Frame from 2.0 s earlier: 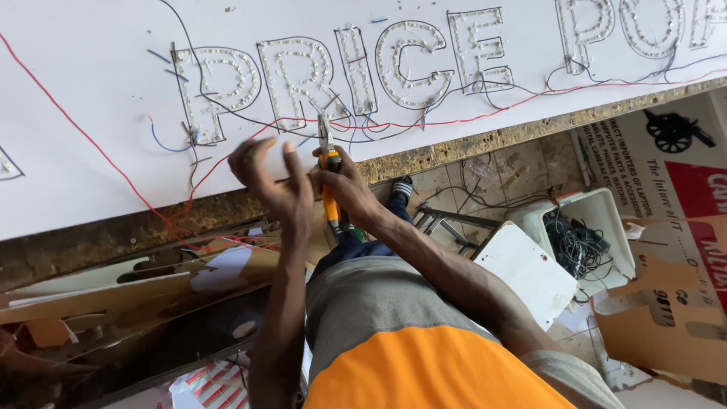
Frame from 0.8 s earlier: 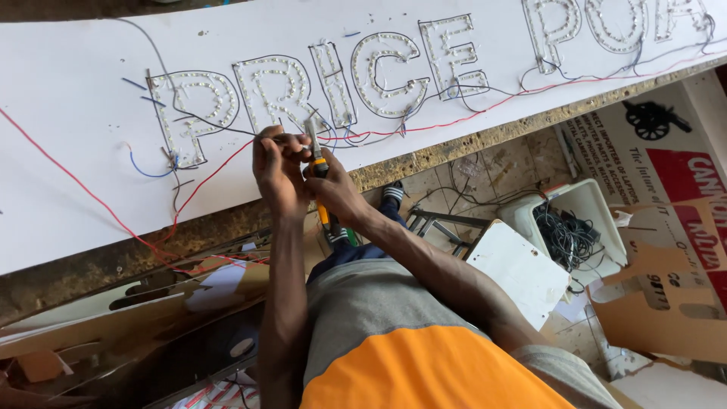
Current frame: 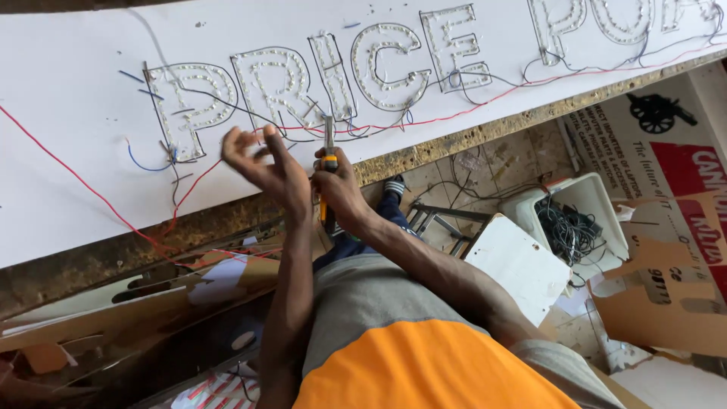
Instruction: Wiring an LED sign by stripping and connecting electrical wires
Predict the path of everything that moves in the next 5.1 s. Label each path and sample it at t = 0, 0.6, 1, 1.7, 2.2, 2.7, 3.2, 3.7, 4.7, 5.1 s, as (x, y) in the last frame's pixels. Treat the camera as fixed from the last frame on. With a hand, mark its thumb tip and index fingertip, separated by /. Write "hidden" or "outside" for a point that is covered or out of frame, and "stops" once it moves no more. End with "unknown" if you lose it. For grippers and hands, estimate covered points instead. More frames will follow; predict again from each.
orange-handled pliers: (329, 166) (329, 171) (365, 180) (424, 98) stops
long black wire: (245, 111) (233, 120) (243, 123) (242, 134) (239, 136) (237, 134) (235, 129) (235, 119) (229, 131) (230, 133)
left hand: (268, 128)/(236, 131) (306, 135)/(304, 138) (312, 135)/(310, 140) (311, 151)/(313, 155) (308, 154)/(313, 153) (308, 158)/(309, 159) (308, 159)/(309, 134) (313, 155)/(314, 148) (307, 165)/(309, 155) (315, 165)/(313, 161)
right hand: (315, 182)/(314, 159) (314, 186)/(307, 159) (352, 196)/(339, 161) (409, 113)/(412, 72) (341, 147)/(334, 151) (341, 137)/(336, 135) (339, 141)/(326, 143) (342, 146)/(329, 150) (316, 149)/(315, 148) (317, 154)/(318, 154)

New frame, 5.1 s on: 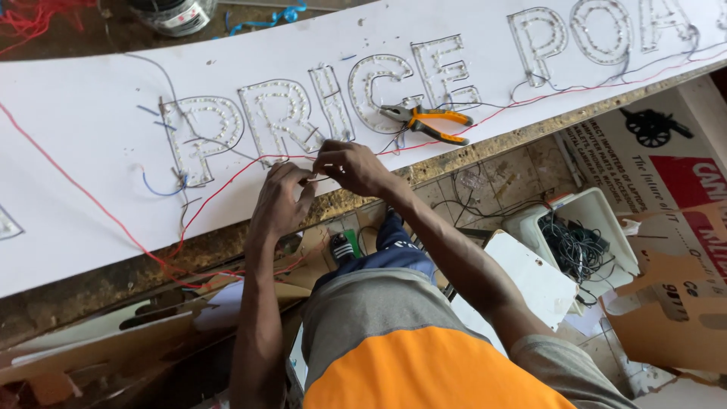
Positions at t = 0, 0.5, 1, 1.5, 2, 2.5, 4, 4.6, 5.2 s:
long black wire: (236, 152) (241, 149) (245, 148) (247, 143) (249, 144) (253, 138) (246, 137) stops
left hand: (315, 181)/(314, 178) (317, 180)/(313, 179) (314, 173)/(309, 176) (313, 167)/(300, 157) (308, 172)/(313, 171) stops
right hand: (317, 171)/(318, 171) (317, 172)/(314, 169) (318, 170)/(317, 171) (319, 162)/(314, 165) (320, 156)/(314, 156) (319, 154)/(313, 154) (311, 161)/(310, 160) stops

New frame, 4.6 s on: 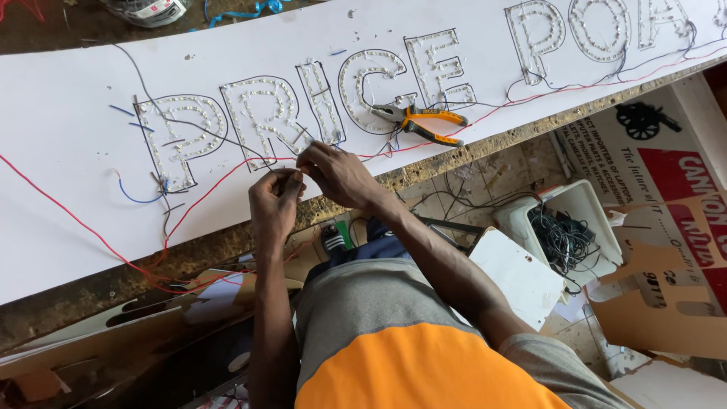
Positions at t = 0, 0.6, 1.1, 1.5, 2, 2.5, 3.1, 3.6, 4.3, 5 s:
long black wire: (233, 142) (229, 140) (230, 138) (231, 137) (232, 135) (231, 136) (234, 136) (237, 135) (237, 136) (234, 122)
left hand: (299, 172)/(301, 174) (299, 173)/(302, 173) (300, 172)/(303, 172) (301, 168)/(305, 169) (303, 164)/(305, 167) (301, 167)/(307, 165) (298, 170)/(301, 167) (297, 168)/(297, 155) (294, 160)/(298, 161) (296, 152)/(303, 152)

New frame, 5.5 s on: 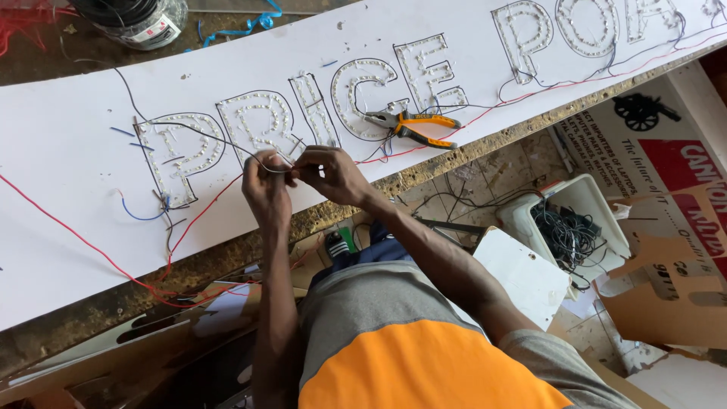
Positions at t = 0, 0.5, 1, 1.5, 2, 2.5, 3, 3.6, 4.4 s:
left hand: (279, 161)/(280, 157) (296, 174)/(305, 183) (299, 179)/(306, 179) (286, 170)/(294, 167) (276, 159)/(282, 157) (284, 169)/(296, 171) (294, 178)/(300, 176) (286, 173)/(293, 172) (289, 176)/(290, 169)
right hand: (292, 176)/(294, 177) (307, 181)/(301, 184) (306, 172)/(297, 175) (297, 173)/(297, 174) (299, 171)/(296, 173) (302, 167)/(294, 166) (305, 179)/(294, 176) (295, 172)/(295, 172) (301, 175)/(297, 174)

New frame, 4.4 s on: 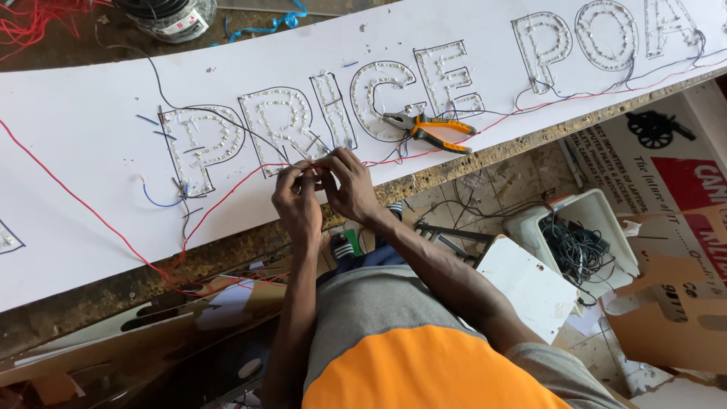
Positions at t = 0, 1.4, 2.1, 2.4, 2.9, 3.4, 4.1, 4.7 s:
left hand: (305, 170)/(307, 162) (299, 167)/(310, 164) (308, 173)/(314, 175) (304, 169)/(311, 174) (290, 164)/(296, 161) (310, 171)/(311, 166) (296, 161)/(308, 162) (306, 170)/(312, 172)

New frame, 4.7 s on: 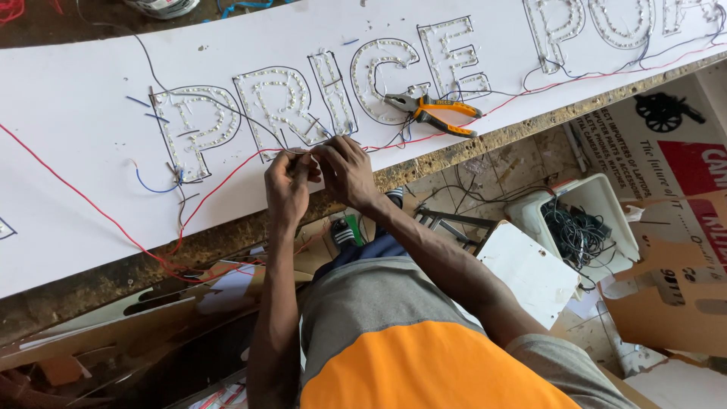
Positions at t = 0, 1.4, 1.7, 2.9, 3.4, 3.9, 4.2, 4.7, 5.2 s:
long black wire: (245, 117) (243, 124) (241, 127) (243, 121) (247, 102) (245, 122) (239, 136) (235, 146) (242, 137)

